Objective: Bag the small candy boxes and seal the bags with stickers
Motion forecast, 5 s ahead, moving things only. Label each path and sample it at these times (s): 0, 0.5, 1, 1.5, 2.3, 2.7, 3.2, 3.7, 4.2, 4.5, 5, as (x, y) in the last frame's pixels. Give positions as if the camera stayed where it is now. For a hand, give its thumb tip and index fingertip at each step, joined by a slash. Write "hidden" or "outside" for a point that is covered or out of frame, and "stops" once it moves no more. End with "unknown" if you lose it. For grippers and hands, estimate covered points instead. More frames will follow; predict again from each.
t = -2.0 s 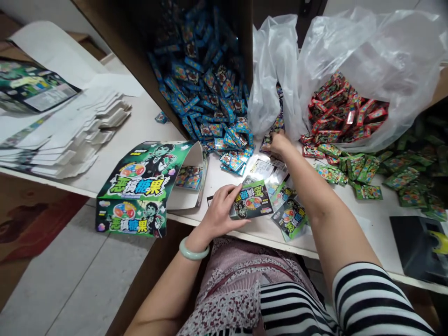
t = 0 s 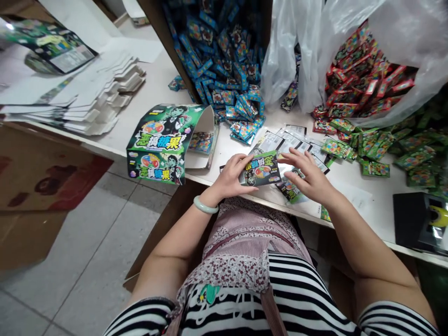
printed plastic candy bag: (260, 170) (250, 173) (239, 166) (255, 170) (263, 179) (264, 177) (267, 185) (265, 208) (265, 209) (264, 211) (263, 206)
blue candy box: hidden (239, 132) (273, 142) (290, 164) (293, 184) (292, 181) hidden hidden hidden hidden hidden
left hand: (258, 191)/(256, 155) (246, 194)/(242, 154) (240, 188)/(232, 151) (251, 191)/(249, 155) (253, 198)/(258, 162) (256, 198)/(259, 162) (266, 188)/(260, 164) (258, 192)/(255, 181) (262, 181)/(258, 181) (262, 182)/(257, 185) (257, 183)/(255, 180)
right hand: (282, 175)/(276, 157) (238, 139)/(241, 128) (277, 144)/(280, 145) (294, 159)/(295, 146) (291, 192)/(274, 170) (285, 193)/(273, 165) (283, 178)/(288, 160) (278, 185)/(275, 183) (272, 185)/(277, 181) (270, 184)/(276, 186) (300, 182)/(295, 172)

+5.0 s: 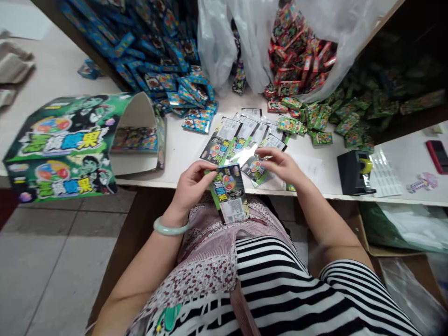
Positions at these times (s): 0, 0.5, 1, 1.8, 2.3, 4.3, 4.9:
printed plastic candy bag: (230, 193) (233, 190) (235, 194) (234, 194) (163, 208) (126, 138) (126, 138)
green lidded display box: (84, 147) (84, 147) (84, 147) (84, 147) (99, 150) (113, 98) (108, 100)
left hand: (218, 171)/(217, 169) (219, 169)/(217, 165) (230, 170)/(226, 169) (231, 186)/(231, 171) (144, 224)/(150, 207) (54, 80)/(69, 90) (111, 122)/(112, 119)
right hand: (261, 162)/(256, 154) (287, 154)/(288, 155) (228, 166)/(239, 166) (225, 168)/(229, 164) (132, 113)/(109, 91) (115, 63)/(125, 59) (212, 129)/(212, 125)

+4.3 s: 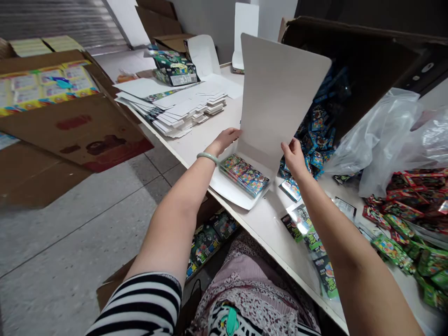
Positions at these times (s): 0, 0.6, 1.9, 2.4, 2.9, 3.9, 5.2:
printed plastic candy bag: hidden (313, 228) (306, 237) (315, 243) (317, 251) (341, 269) outside
green lidded display box: (258, 149) (259, 159) stops
left hand: (241, 131)/(241, 136) (257, 171)/(257, 168) (297, 229)/(294, 214) (309, 227)/(303, 215) (312, 224)/(319, 217) (299, 239)/(307, 228) (328, 284)/(319, 243)
right hand: (282, 141)/(283, 136) (310, 205)/(309, 199) (316, 216)/(315, 206) (312, 215)/(313, 204) (319, 214)/(320, 206) (328, 243)/(316, 237) (345, 286)/(356, 264)

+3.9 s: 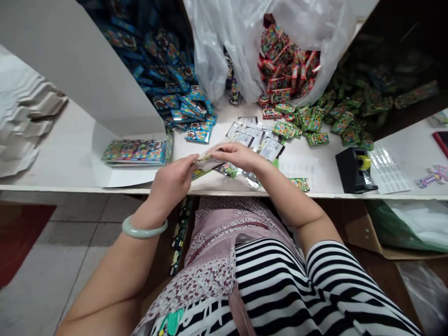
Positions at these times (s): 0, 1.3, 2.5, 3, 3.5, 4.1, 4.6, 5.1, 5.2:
printed plastic candy bag: (208, 163) (232, 190) (229, 197) (230, 197) (230, 199) (224, 168) (218, 162) stops
white sticker sheet: (294, 170) (294, 170) (294, 170) (294, 170) (294, 170) (294, 170) (304, 167) (304, 149) (303, 149)
left hand: (197, 169)/(200, 157) (220, 182)/(212, 160) (211, 173)/(211, 168) (217, 170)/(214, 172) (218, 180)/(218, 176) (218, 145)/(211, 145) (279, 167)/(280, 163) (285, 144)/(286, 135) (282, 144)/(284, 134)
right hand: (206, 155)/(205, 158) (238, 174)/(242, 155) (229, 167)/(232, 165) (224, 169)/(232, 169) (230, 176)/(232, 176) (293, 160)/(292, 152) (318, 162)/(322, 160) (317, 148)/(319, 143) (314, 148)/(316, 141)

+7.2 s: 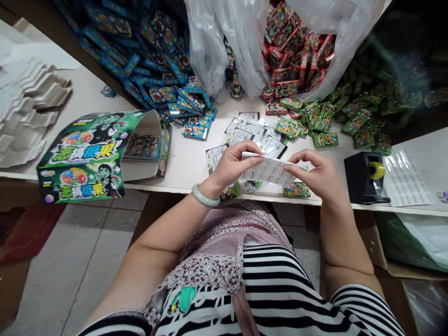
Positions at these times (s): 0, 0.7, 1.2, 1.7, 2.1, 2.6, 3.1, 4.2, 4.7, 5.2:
printed plastic candy bag: (215, 160) (215, 160) (215, 160) (215, 160) (215, 160) (215, 160) (226, 178) (229, 196) (215, 182) (214, 161)
white sticker sheet: (272, 169) (274, 173) (271, 163) (300, 170) (298, 172) (293, 175) stops
green candy box: (296, 189) (296, 189) (310, 179) (303, 186) stops
left hand: (264, 159)/(259, 158) (261, 155)/(257, 154) (257, 152)/(254, 151) (287, 162)/(285, 161) (286, 165)/(287, 161) (272, 150)/(272, 138) (213, 160)/(211, 156) (221, 171)/(214, 170) (194, 154)/(191, 150) (194, 162)/(184, 155)
right hand: (283, 166)/(289, 165) (297, 166)/(297, 159) (311, 180)/(313, 178) (319, 166)/(317, 162) (320, 168)/(319, 168) (336, 161)/(336, 164) (220, 195)/(225, 194) (216, 167)/(222, 166) (275, 140)/(276, 134) (330, 137)/(335, 130)

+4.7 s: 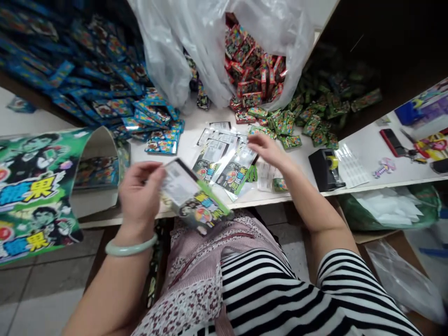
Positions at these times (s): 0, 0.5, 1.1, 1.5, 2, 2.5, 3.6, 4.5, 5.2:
printed plastic candy bag: (194, 198) (188, 176) (202, 178) (202, 182) (200, 176) (203, 176) (208, 179) (197, 173) (190, 171)
green candy box: (290, 142) (291, 143) (250, 149) (237, 162) (226, 172) (225, 177) (228, 178) hidden hidden
red candy box: hidden hidden hidden hidden (235, 121) (235, 121) (235, 121) (241, 117) (235, 144)
left hand: (166, 172)/(162, 169) (165, 181)/(151, 175) (205, 190)/(201, 166) (200, 197)/(202, 171) (200, 199)/(190, 162) (204, 199)/(192, 160) (211, 202)/(201, 163) (203, 191)/(186, 157) (198, 191)/(179, 155)
right hand: (249, 147)/(249, 141) (294, 139)/(296, 132) (242, 147)/(243, 144) (238, 159)/(234, 142) (235, 183)/(214, 160) (234, 191)/(212, 169) (232, 189)/(215, 168) (243, 122)/(242, 117) (234, 137)/(232, 140)

